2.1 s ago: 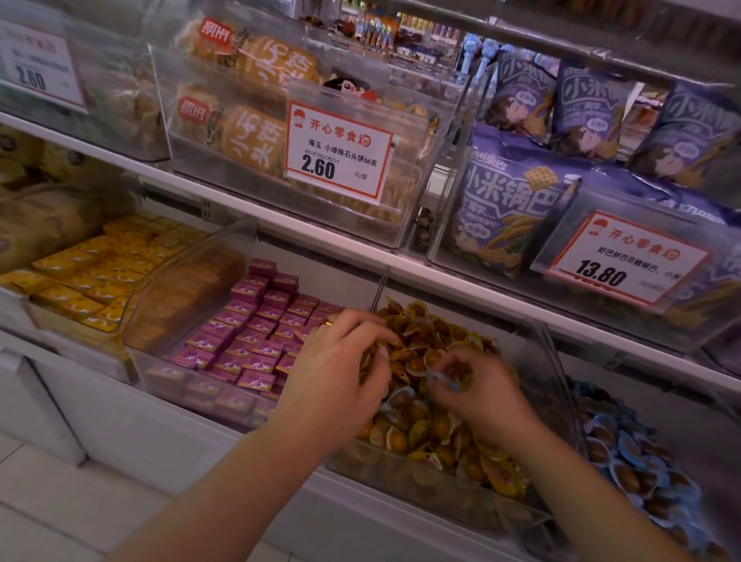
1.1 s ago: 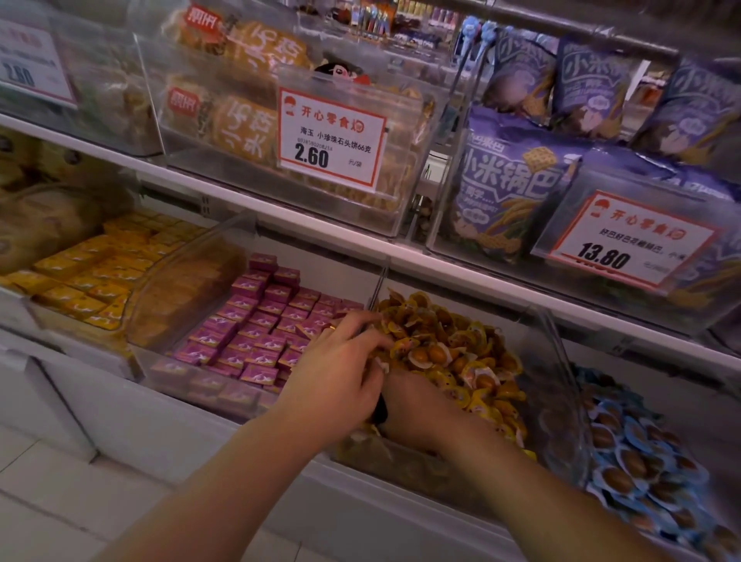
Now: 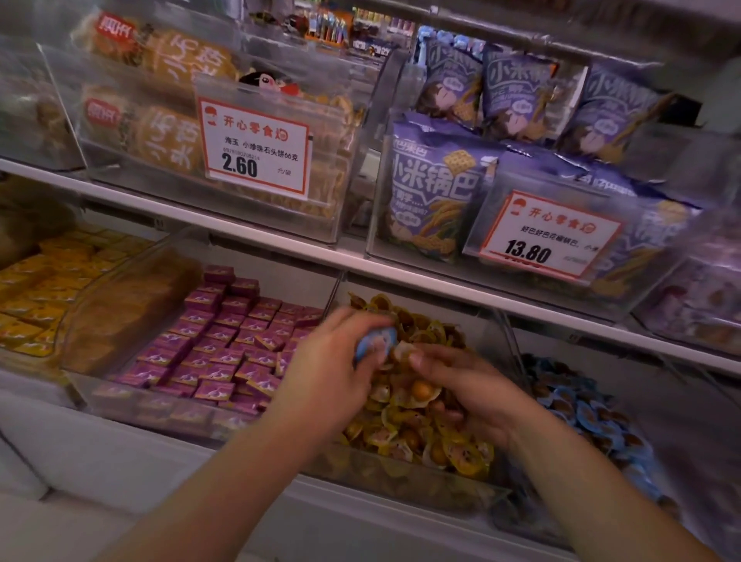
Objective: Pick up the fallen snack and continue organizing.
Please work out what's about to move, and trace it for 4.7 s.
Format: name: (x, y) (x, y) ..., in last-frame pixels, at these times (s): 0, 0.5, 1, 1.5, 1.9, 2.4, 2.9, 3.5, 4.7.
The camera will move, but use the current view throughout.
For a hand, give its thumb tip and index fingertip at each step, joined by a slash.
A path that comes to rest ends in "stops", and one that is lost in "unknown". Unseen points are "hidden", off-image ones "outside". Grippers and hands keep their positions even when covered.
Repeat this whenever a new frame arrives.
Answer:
blue-wrapped egg snack: (375, 343) (299, 322) (362, 343) hidden hidden hidden hidden hidden hidden
blue-wrapped egg snack: hidden hidden (403, 367) (616, 438) hidden hidden hidden hidden hidden
blue-wrapped egg snack: hidden hidden hidden hidden hidden hidden (369, 401) (406, 394) (488, 394)
left hand: (379, 349)/(390, 319) (317, 321)/(310, 308) (373, 349)/(374, 326) (434, 388)/(445, 359) (354, 414)/(367, 424) (381, 450)/(368, 431) (383, 382)/(391, 367) (401, 333)/(409, 321) (391, 333)/(392, 347)
right hand: (404, 359)/(401, 352) (303, 433)/(314, 432) (400, 347)/(380, 355) (597, 378)/(582, 393) (585, 389)/(553, 378) (431, 432)/(446, 454) (436, 403)/(429, 415) (408, 368)/(407, 361) (491, 380)/(488, 378)

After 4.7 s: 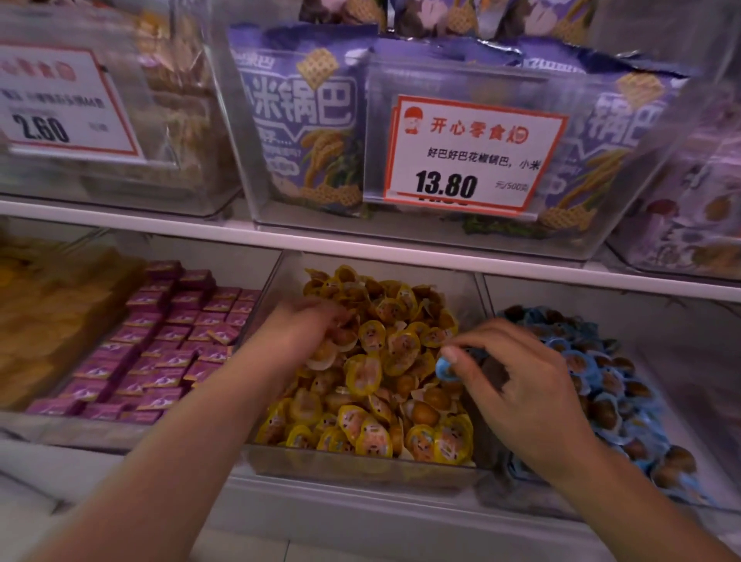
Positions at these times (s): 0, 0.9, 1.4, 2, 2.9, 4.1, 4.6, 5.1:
blue-wrapped egg snack: (449, 366) (444, 352) (443, 353) (424, 384) hidden hidden hidden hidden
blue-wrapped egg snack: hidden (359, 396) (390, 375) (428, 352) hidden hidden hidden hidden
left hand: (343, 308)/(347, 324) (346, 378)/(333, 355) (368, 387)/(360, 365) (413, 335)/(409, 348) (371, 384)/(377, 350) (428, 379)/(420, 338) (370, 317)/(343, 293) (481, 393)/(472, 345)
right hand: (449, 350)/(450, 347) (439, 332)/(439, 336) (438, 331)/(439, 337) (410, 366)/(404, 321) (472, 361)/(463, 346) (480, 361)/(461, 362) (481, 363)/(461, 365) (485, 362)/(472, 372)

